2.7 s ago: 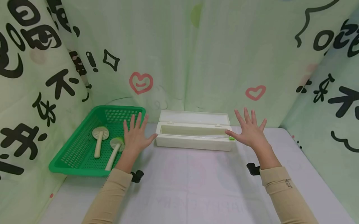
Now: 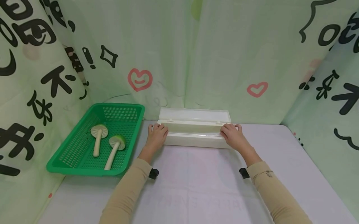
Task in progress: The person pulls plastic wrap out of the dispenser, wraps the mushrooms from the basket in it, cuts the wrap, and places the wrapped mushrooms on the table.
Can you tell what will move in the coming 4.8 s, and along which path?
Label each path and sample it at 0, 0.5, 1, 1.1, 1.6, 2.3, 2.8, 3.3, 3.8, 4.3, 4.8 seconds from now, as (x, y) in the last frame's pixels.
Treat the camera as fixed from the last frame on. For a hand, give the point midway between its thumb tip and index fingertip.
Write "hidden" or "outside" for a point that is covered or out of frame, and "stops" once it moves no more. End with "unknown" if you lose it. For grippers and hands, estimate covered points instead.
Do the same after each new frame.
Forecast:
clear plastic wrap sheet: (194, 134) (194, 133) (195, 132) (195, 132) (196, 129) (196, 126) (196, 125) (197, 123) (197, 120) stops
left hand: (173, 131) (171, 128) (170, 125) (170, 125) (170, 122) (169, 117) (169, 113) (168, 109) (167, 106) (167, 102) (165, 101)
right hand: (225, 133) (227, 129) (229, 127) (229, 127) (230, 123) (232, 119) (233, 116) (235, 113) (237, 109) (238, 106) (237, 105)

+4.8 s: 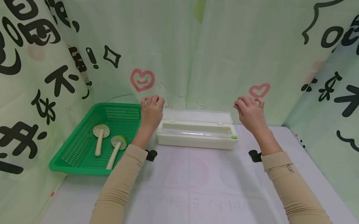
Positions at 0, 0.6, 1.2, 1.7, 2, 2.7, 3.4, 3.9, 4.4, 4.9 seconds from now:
clear plastic wrap sheet: (199, 119) (199, 117) (198, 115) (198, 115) (198, 114) (198, 112) (198, 114) (195, 122) (192, 138) (193, 158)
left hand: (168, 102) (167, 99) (167, 96) (166, 94) (166, 93) (166, 89) (165, 91) (158, 102) (153, 125) (155, 159)
right hand: (239, 105) (239, 101) (240, 99) (241, 97) (241, 96) (242, 93) (241, 95) (238, 113) (236, 144) (235, 177)

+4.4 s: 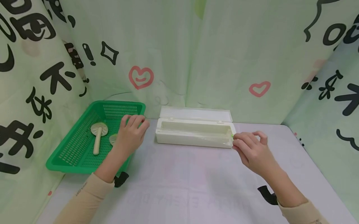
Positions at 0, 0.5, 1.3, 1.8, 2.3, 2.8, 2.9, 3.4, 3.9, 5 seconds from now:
green-capped mushroom with white stem: (113, 141) (113, 141) (113, 141) (113, 141) (113, 141) (113, 141) (113, 141) (113, 141) hidden (111, 154)
clear plastic wrap sheet: (192, 137) (192, 156) (193, 161) (193, 163) (193, 163) (192, 163) (192, 163) (192, 163) (190, 159) (190, 159)
left hand: (152, 124) (154, 159) (158, 176) (160, 178) (160, 179) (159, 178) (159, 178) (159, 176) (133, 130) (131, 137)
right hand: (237, 144) (235, 177) (227, 189) (226, 189) (228, 189) stops

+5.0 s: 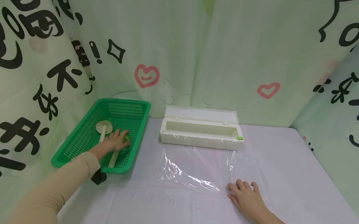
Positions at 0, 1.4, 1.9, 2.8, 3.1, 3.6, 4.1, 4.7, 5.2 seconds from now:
green-capped mushroom with white stem: (116, 154) (130, 131) (177, 151) (212, 175) (211, 176) (211, 176) (209, 176) (207, 175) (204, 175)
left hand: (135, 136) (146, 131) (190, 154) (225, 179) (224, 180) (224, 178) (222, 176) (211, 172) (191, 182)

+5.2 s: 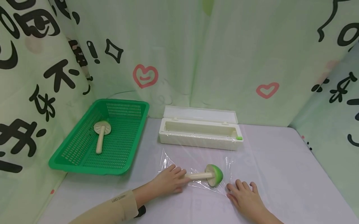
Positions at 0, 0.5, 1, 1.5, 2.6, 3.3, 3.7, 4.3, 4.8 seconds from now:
green-capped mushroom with white stem: (204, 176) (204, 176) (204, 176) (204, 176) (201, 161) (201, 159) (200, 158) stops
clear plastic wrap sheet: (196, 164) (196, 165) (195, 164) (195, 163) (197, 153) (197, 152) (197, 151) (197, 149) (196, 146)
left hand: (190, 183) (184, 179) (184, 177) (182, 177) (181, 159) (183, 157) (184, 157) (200, 161) (205, 157)
right hand: (232, 190) (232, 190) (233, 186) (232, 184) (232, 160) (224, 152) stops

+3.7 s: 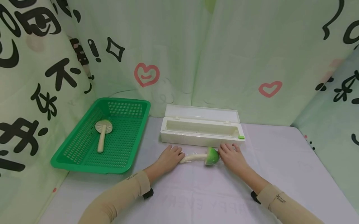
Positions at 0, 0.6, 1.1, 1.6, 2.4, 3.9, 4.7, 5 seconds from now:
green-capped mushroom with white stem: (202, 157) (203, 157) (204, 156) (205, 155) (205, 154) (204, 146) stops
clear plastic wrap sheet: (199, 151) (199, 149) (198, 147) (199, 147) (199, 146) (200, 141) stops
left hand: (185, 156) (202, 160) (206, 157) (205, 155) (205, 153) (198, 144) stops
right hand: (224, 152) (225, 152) (225, 152) (221, 152) (218, 153) (218, 147) (219, 146) (219, 143)

